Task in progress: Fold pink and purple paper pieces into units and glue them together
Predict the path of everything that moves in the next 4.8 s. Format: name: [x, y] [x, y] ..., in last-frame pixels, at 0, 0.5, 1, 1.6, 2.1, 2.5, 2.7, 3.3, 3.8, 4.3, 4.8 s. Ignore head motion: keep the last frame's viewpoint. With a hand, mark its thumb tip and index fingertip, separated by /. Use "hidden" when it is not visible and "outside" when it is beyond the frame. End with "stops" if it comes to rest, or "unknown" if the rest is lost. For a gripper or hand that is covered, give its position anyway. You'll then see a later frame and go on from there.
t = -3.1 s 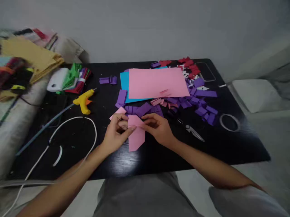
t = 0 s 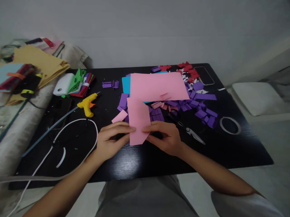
pink folded paper: [139, 121] [137, 117] [137, 119] [135, 119] [136, 121] [137, 126] [139, 130] stops
left hand: [131, 133]/[135, 131] [137, 131]/[129, 130] [139, 127]/[135, 133] [140, 129]/[136, 133] [143, 135]/[139, 137] [136, 127]/[131, 120] [137, 129]/[129, 116] [138, 130]/[129, 119] [134, 129]/[134, 128] [129, 128]/[135, 129] [140, 130]/[135, 131]
right hand: [145, 136]/[141, 132] [140, 133]/[149, 126] [140, 131]/[150, 124] [140, 130]/[148, 123] [140, 132]/[145, 121] [139, 135]/[143, 117] [141, 128]/[143, 121] [142, 127]/[145, 123] [144, 128]/[146, 127] [140, 129]/[142, 127] [140, 130]/[142, 129]

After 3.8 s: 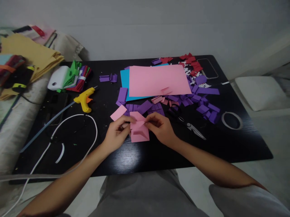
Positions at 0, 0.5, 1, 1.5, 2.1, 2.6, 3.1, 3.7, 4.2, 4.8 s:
pink folded paper: [140, 127] [138, 126] [138, 126] [138, 128] [138, 125] [137, 122] [137, 116] [136, 116] [138, 125] [137, 122]
left hand: [133, 125]/[134, 124] [128, 124]/[135, 125] [139, 126]/[134, 127] [137, 125]/[134, 130] [135, 122]/[133, 126] [132, 129]/[135, 124] [135, 126]/[128, 125] [131, 120]/[125, 112] [137, 123]/[135, 124] [132, 119]/[128, 122]
right hand: [143, 124]/[146, 122] [140, 125]/[141, 123] [139, 126]/[142, 124] [139, 126]/[141, 126] [141, 122]/[142, 124] [144, 133]/[143, 126] [141, 128]/[144, 125] [143, 122]/[146, 115] [145, 121]/[144, 115] [147, 126]/[142, 120]

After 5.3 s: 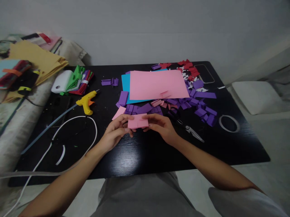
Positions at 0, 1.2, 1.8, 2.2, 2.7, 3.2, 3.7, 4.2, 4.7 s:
pink folded paper: [138, 121] [139, 124] [138, 124] [138, 124] [136, 125] [135, 125] [137, 126] [139, 127] [141, 127]
left hand: [131, 130]/[134, 119] [138, 134]/[137, 122] [136, 125]/[132, 125] [136, 124]/[125, 121] [140, 130]/[135, 124] [139, 128]/[134, 126] [136, 125]/[131, 117] [139, 129]/[132, 119] [136, 125]/[135, 119]
right hand: [147, 125]/[143, 118] [142, 128]/[143, 123] [140, 127]/[145, 126] [141, 127]/[150, 123] [139, 129]/[146, 127] [140, 129]/[147, 127] [141, 126]/[147, 118] [139, 130]/[143, 120] [139, 130]/[144, 123]

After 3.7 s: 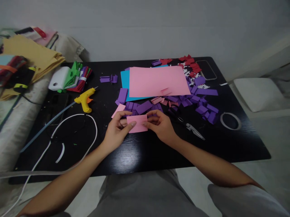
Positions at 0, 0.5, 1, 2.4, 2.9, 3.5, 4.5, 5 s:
pink folded paper: [137, 124] [139, 124] [141, 125] [139, 126] [139, 124] [138, 126] [138, 128] [139, 129]
left hand: [136, 123]/[131, 114] [139, 127]/[132, 117] [136, 123]/[134, 117] [138, 127]/[136, 124] [130, 125]/[136, 126] [137, 127]/[137, 123] [136, 126]/[137, 126] [136, 127]/[137, 127]
right hand: [140, 124]/[147, 116] [139, 127]/[143, 118] [139, 128]/[144, 121] [140, 126]/[143, 121] [146, 123]/[142, 121] [140, 126]/[140, 123] [141, 125]/[141, 124] [141, 126]/[139, 127]

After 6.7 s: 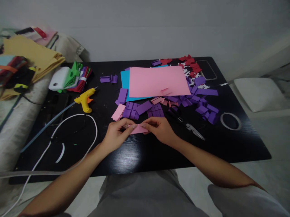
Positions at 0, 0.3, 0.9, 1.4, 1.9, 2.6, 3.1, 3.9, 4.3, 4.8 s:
pink folded paper: [138, 129] [138, 126] [138, 126] [138, 123] [138, 128] [139, 129] [137, 137] [138, 144] stops
left hand: [135, 125]/[135, 127] [134, 123]/[133, 125] [133, 123]/[133, 124] [131, 121]/[132, 124] [133, 123]/[133, 116] [136, 125]/[134, 123] [137, 132]/[136, 127] [136, 159]/[141, 144] [134, 159]/[141, 148] [133, 159]/[140, 153]
right hand: [140, 126]/[140, 126] [141, 124]/[142, 124] [141, 123]/[143, 124] [142, 122]/[144, 123] [140, 131]/[141, 125] [138, 134]/[141, 116] [140, 134]/[136, 129] [144, 149]/[138, 144] stops

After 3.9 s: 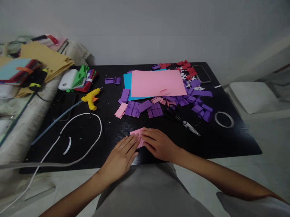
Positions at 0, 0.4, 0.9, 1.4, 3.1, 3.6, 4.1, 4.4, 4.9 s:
yellow hot glue gun: [91, 98] [91, 98] [91, 98] [91, 98] [91, 98] [90, 97] [83, 96] [78, 110] [112, 129]
purple folded paper piece: [145, 105] [145, 105] [145, 105] [145, 105] [145, 105] [145, 103] [149, 110] [143, 131] [135, 148]
left hand: [137, 152]/[141, 139] [135, 153]/[142, 142] [134, 153]/[140, 148] [137, 153]/[140, 143] unknown
right hand: [145, 143]/[139, 139] [145, 142]/[138, 138] [144, 143]/[139, 139] [147, 144]/[138, 141] [148, 118]/[143, 115] [142, 107]/[138, 100] [148, 102]/[147, 105] [142, 130]/[141, 129] [137, 152]/[133, 145]

